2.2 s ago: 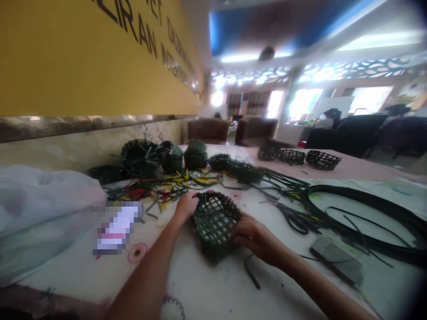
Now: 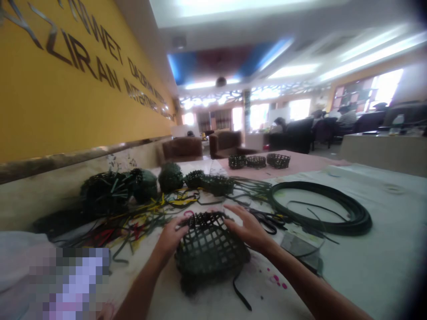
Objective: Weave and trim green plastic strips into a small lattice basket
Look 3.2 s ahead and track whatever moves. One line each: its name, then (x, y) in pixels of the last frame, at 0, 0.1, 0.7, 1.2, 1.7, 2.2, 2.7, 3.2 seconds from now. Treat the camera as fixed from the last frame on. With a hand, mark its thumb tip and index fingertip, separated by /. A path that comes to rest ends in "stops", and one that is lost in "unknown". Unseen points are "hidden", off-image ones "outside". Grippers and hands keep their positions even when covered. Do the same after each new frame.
dark green woven lattice basket with trailing strips: (211, 246) (213, 254) (218, 285) (219, 280) (217, 279) (220, 284) stops
left hand: (188, 228)/(192, 218) (189, 231)/(194, 221) (198, 241)/(201, 242) (198, 243)/(205, 235) (196, 242)/(203, 241) (196, 245)/(204, 237) (198, 248)/(207, 240) (199, 249)/(204, 245)
right hand: (226, 221)/(222, 208) (225, 224)/(220, 209) (216, 234)/(216, 237) (216, 241)/(209, 239) (214, 236)/(208, 229) (215, 246)/(204, 220) (212, 245)/(210, 246) (212, 245)/(213, 247)

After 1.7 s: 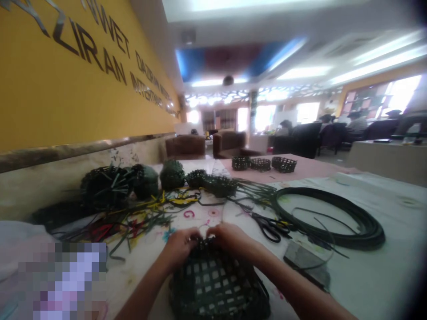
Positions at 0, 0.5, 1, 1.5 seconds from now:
right hand: (215, 238)/(209, 230) (216, 248)/(205, 221) (212, 247)/(210, 247) (213, 246)/(213, 249)

